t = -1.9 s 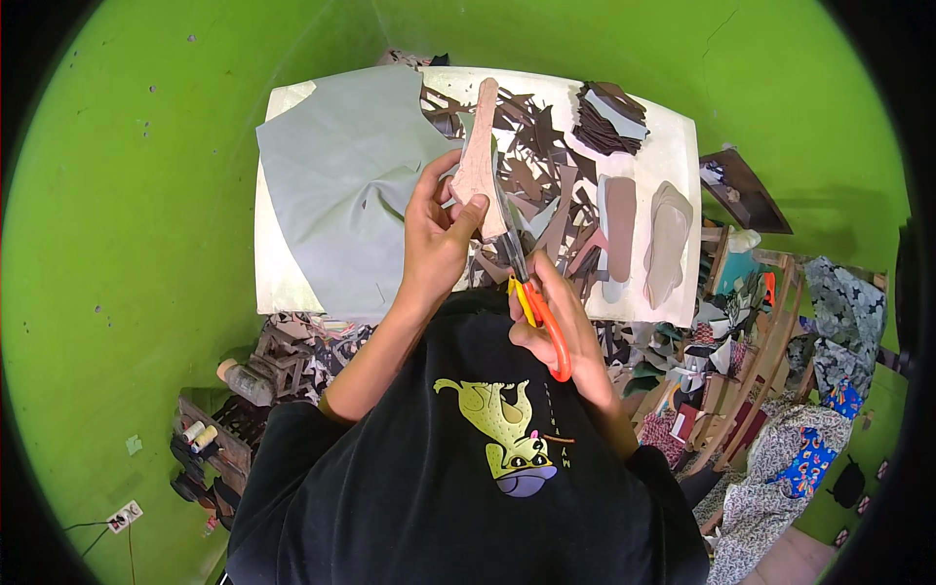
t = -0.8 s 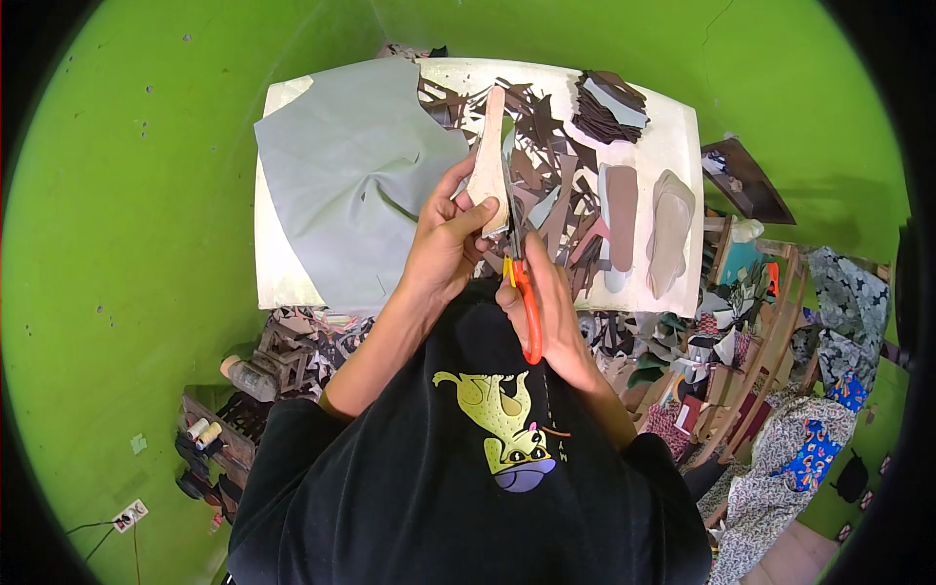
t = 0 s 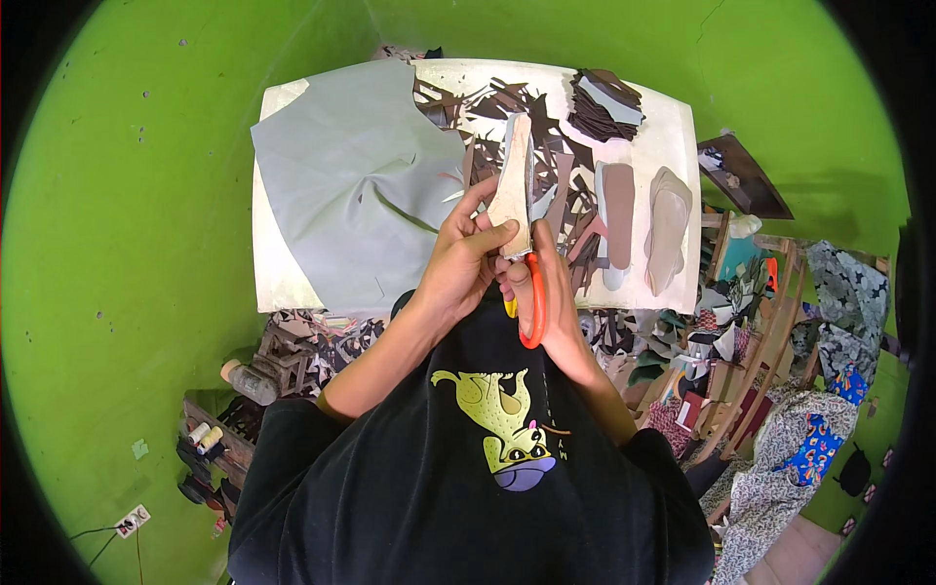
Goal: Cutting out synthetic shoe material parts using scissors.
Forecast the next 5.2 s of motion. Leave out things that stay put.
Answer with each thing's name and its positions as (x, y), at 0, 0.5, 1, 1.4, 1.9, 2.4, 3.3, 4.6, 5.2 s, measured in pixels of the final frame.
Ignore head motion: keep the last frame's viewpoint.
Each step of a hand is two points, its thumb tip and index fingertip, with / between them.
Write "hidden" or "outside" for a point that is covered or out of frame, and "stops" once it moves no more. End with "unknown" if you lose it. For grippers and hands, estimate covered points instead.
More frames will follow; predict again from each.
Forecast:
orange and yellow scissors: (529, 256) (533, 258) (530, 256) (538, 243) (567, 223) (558, 235) (558, 237) (453, 275) (438, 267)
beige pattern template: (513, 190) (513, 196) (512, 197) (522, 198) (493, 193) (486, 220) (474, 218) (379, 243) (366, 244)
small grey shoe part: (510, 146) (509, 152) (507, 150) (536, 167) (513, 177) (491, 187) (476, 199) (381, 224) (367, 227)
left hand: (512, 223)/(506, 184) (509, 229)/(508, 192) (508, 232)/(508, 195) (515, 236)/(520, 199) (496, 210)/(488, 178) (474, 174)/(486, 178) (451, 172)/(461, 172) (358, 191)/(366, 191) (339, 192)/(348, 203)
right hand: (497, 264)/(517, 234) (515, 266)/(518, 240) (501, 247)/(511, 237) (509, 248)/(526, 241) (519, 241)/(548, 209) (510, 260)/(535, 225) (509, 264)/(535, 220) (405, 291)/(431, 258) (395, 287)/(421, 251)

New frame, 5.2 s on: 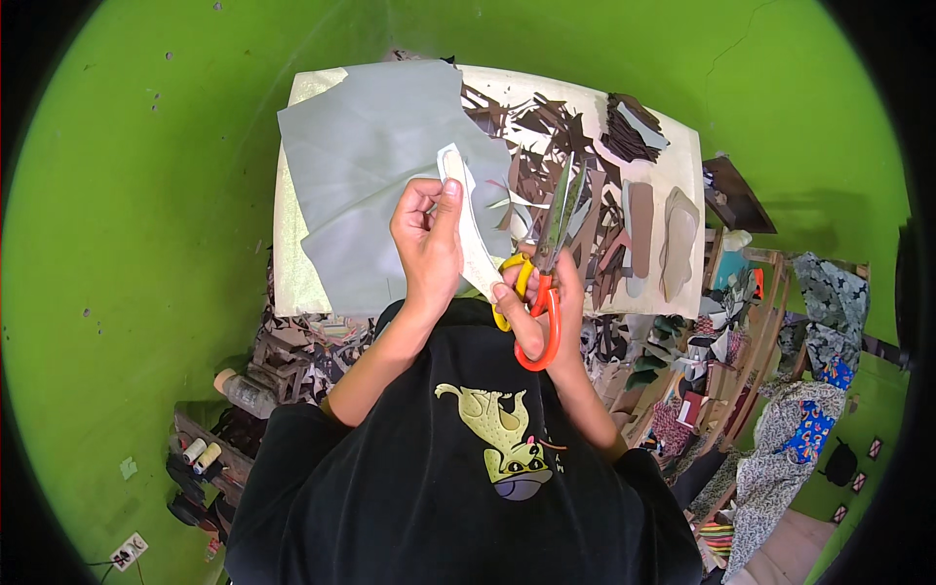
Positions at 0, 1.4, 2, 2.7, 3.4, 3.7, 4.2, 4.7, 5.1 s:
orange and yellow scissors: (544, 269) (510, 269) (512, 268) (537, 281) (540, 294) (543, 283) (532, 270) (526, 272) (524, 274)
beige pattern template: (472, 241) (481, 251) (493, 262) (489, 283) (468, 295) (480, 282) (484, 277) (461, 253) (461, 246)
small grey shoe part: (475, 224) (484, 237) (497, 243) (500, 261) (476, 309) (495, 253) (491, 262) (457, 245) (457, 243)
left hand: (453, 183)/(454, 196) (471, 194)/(471, 211) (492, 205)/(489, 222) (497, 209)/(501, 213) (517, 235)/(513, 235) (501, 214)/(501, 214) (492, 198)/(489, 202) (444, 174)/(447, 177) (440, 190)/(455, 185)
right hand: (500, 287)/(523, 253) (480, 315)/(510, 278) (486, 308)/(514, 274) (489, 312)/(521, 281) (502, 369)/(533, 292) (497, 338)/(534, 278) (489, 287)/(517, 252) (490, 295)/(509, 263) (495, 290)/(518, 267)

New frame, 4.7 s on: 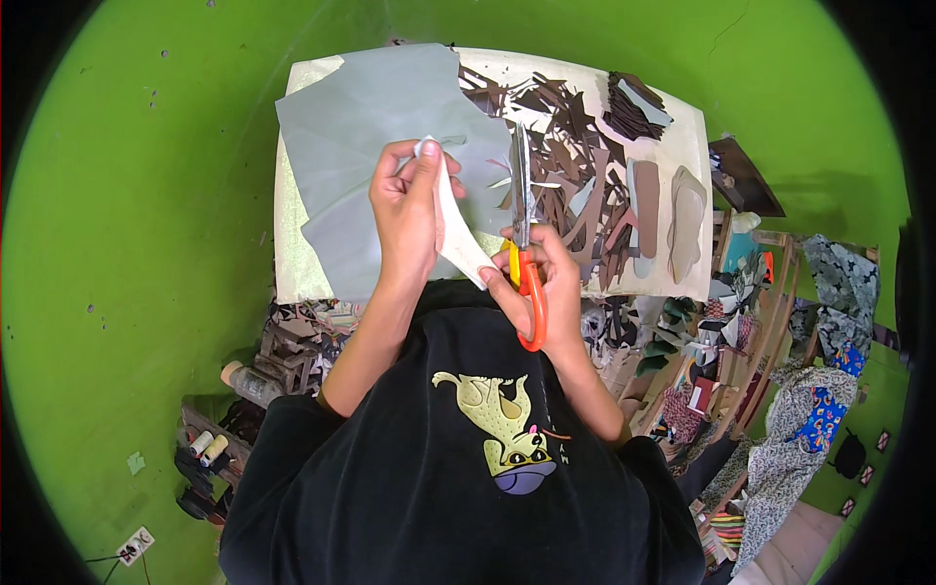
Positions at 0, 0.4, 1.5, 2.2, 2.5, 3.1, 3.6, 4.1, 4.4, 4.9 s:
orange and yellow scissors: (524, 246) (522, 248) (509, 263) (513, 266) (534, 274) (535, 271) (593, 221) (573, 240) (562, 242) (565, 245)
beige pattern template: (455, 227) (456, 220) (459, 229) (454, 234) (476, 231) (489, 217) (491, 260) (471, 178) (466, 172) (480, 180)
small grey shoe part: (450, 219) (452, 218) (452, 229) (462, 241) (453, 284) (452, 296) (498, 253) (478, 163) (469, 146) (490, 172)
left hand: (433, 147)/(438, 151) (431, 164)/(448, 160) (452, 166)/(462, 162) (450, 163)/(462, 161) (499, 208)/(508, 208) (504, 218)/(507, 222) (508, 273)/(512, 261) (433, 162)/(443, 158) (468, 184)/(452, 147) (473, 193)/(486, 162)
right hand: (487, 270)/(506, 237) (493, 266)/(516, 241) (482, 279)/(505, 252) (475, 292)/(504, 259) (505, 344)/(518, 256) (514, 315)/(525, 272) (542, 253)/(567, 213) (527, 268)/(548, 229) (512, 265)/(536, 232) (518, 265)/(543, 235)

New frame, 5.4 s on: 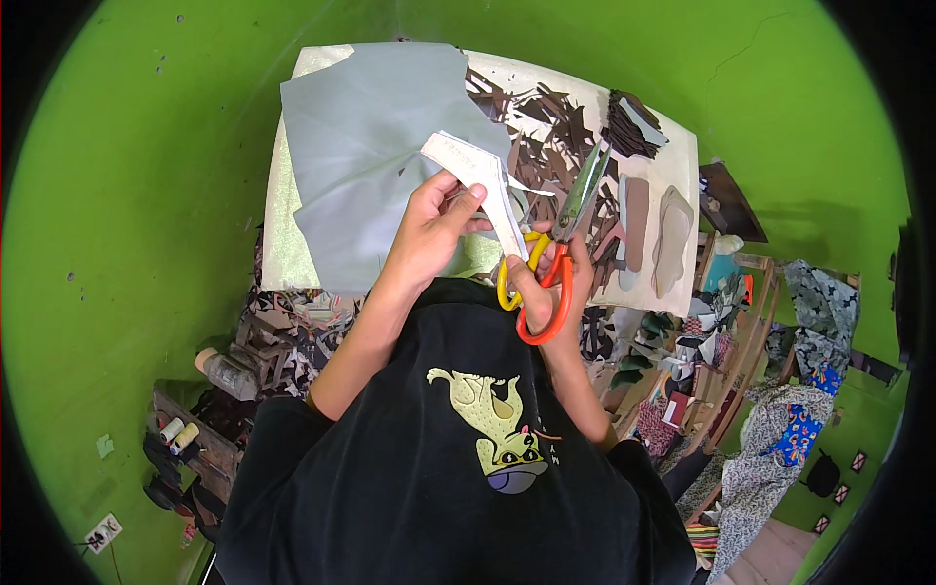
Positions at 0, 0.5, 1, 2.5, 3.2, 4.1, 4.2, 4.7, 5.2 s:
orange and yellow scissors: (560, 243) (564, 240) (521, 267) (505, 258) (558, 243) (518, 278) (515, 279) (511, 269) (511, 268)
beige pattern template: (484, 173) (471, 164) (432, 138) (418, 147) (466, 159) (462, 145) (463, 145) (459, 144) (463, 137)
small grey shoe part: (499, 170) (484, 157) (439, 125) (421, 133) (478, 148) (475, 134) stops
left hand: (484, 191)/(492, 175) (483, 192)/(474, 153) (455, 158)/(436, 124) (442, 159)/(409, 134) (475, 180)/(458, 137) (489, 206)/(456, 141) (491, 207)/(457, 143) (492, 201)/(457, 140) (485, 197)/(447, 133)
right hand: (512, 262)/(536, 233) (511, 257)/(539, 230) (505, 315)/(510, 260) (477, 287)/(493, 265) (504, 254)/(537, 224) (486, 344)/(506, 270) (481, 345)/(501, 273) (526, 315)/(490, 269) (505, 317)/(500, 275)

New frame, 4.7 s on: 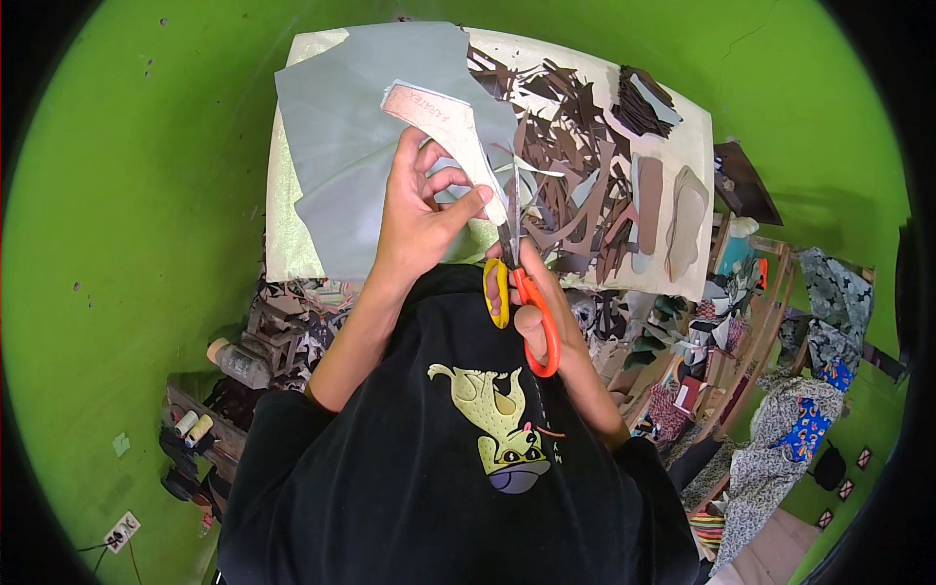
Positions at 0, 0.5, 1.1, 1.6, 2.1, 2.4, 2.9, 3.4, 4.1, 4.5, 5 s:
orange and yellow scissors: (513, 263) (514, 263) (521, 262) (513, 261) (523, 248) (522, 218) (504, 215) stops
beige pattern template: (455, 130) (459, 122) (484, 141) (471, 148) (492, 155) (455, 144) (475, 145) (480, 164) (466, 173) (459, 179) (459, 179)
small grey shoe part: (467, 117) (470, 112) (497, 132) (483, 136) (502, 146) (462, 140) (487, 151) (489, 167) (427, 187) (428, 193) (528, 213)
left hand: (492, 190)/(453, 126) (485, 185)/(443, 118) (501, 212)/(477, 137) (496, 214)/(470, 137) (507, 217)/(484, 147) (478, 189)/(448, 138) (478, 184)/(486, 162) (480, 203)/(484, 198) (428, 181)/(440, 174) (419, 194)/(432, 186) (504, 203)/(507, 208)
right hand: (528, 315)/(494, 260) (506, 317)/(504, 267) (498, 322)/(510, 265) (480, 312)/(509, 261) (518, 277)/(508, 255) (507, 214)/(511, 217) (496, 225)/(515, 207) (488, 193)/(495, 184) (471, 193)/(475, 185) (440, 234)/(443, 232) (549, 241)/(544, 241)

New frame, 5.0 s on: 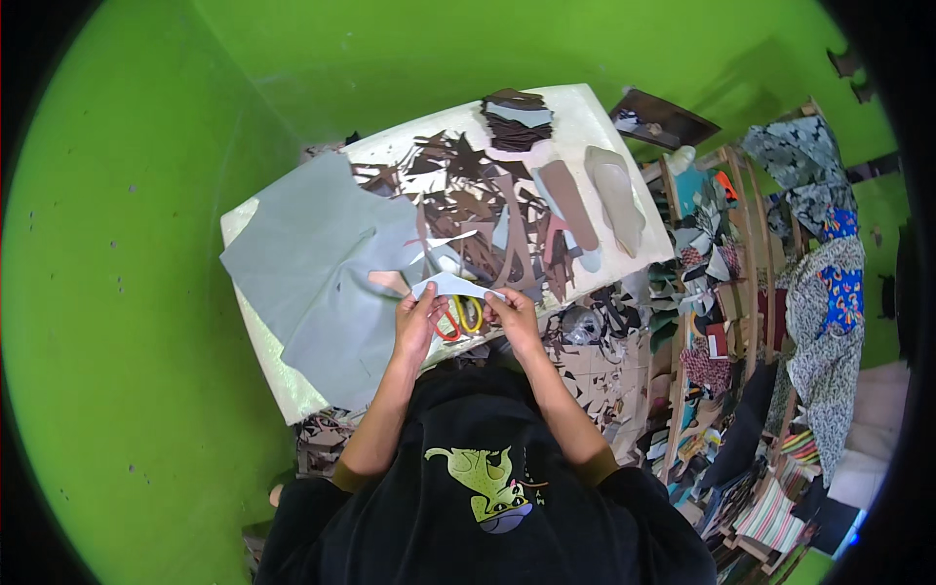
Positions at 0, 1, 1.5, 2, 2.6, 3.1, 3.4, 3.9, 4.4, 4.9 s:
beige pattern template: (390, 281) (390, 281) (390, 281) (390, 281) (390, 281) (390, 281) (390, 281) (403, 275) (358, 318) (359, 389)
small grey shoe part: (450, 284) (555, 159) (533, 95) (531, 113) (518, 120) stops
large grey material sheet: (325, 271) (325, 271) (325, 271) (325, 271) (325, 271) (325, 271) (325, 271) (325, 271) (338, 283) (341, 293)
left hand: (430, 285)/(437, 286) (535, 176)/(528, 169) (533, 120)/(520, 111) (524, 124)/(513, 122) (490, 128)/(470, 123) (474, 262)/(468, 257) (402, 334)/(390, 329) (384, 346)/(372, 328) (337, 383)/(334, 376) (356, 400)/(350, 398)
right hand: (486, 295)/(483, 297) (569, 154)/(566, 155) (529, 96)/(526, 100) (533, 115)/(533, 111) (540, 129)/(547, 124) (485, 239)/(485, 225) (455, 312)/(449, 300) (419, 294)/(417, 288) (385, 332)/(381, 325) (380, 373)/(378, 369)

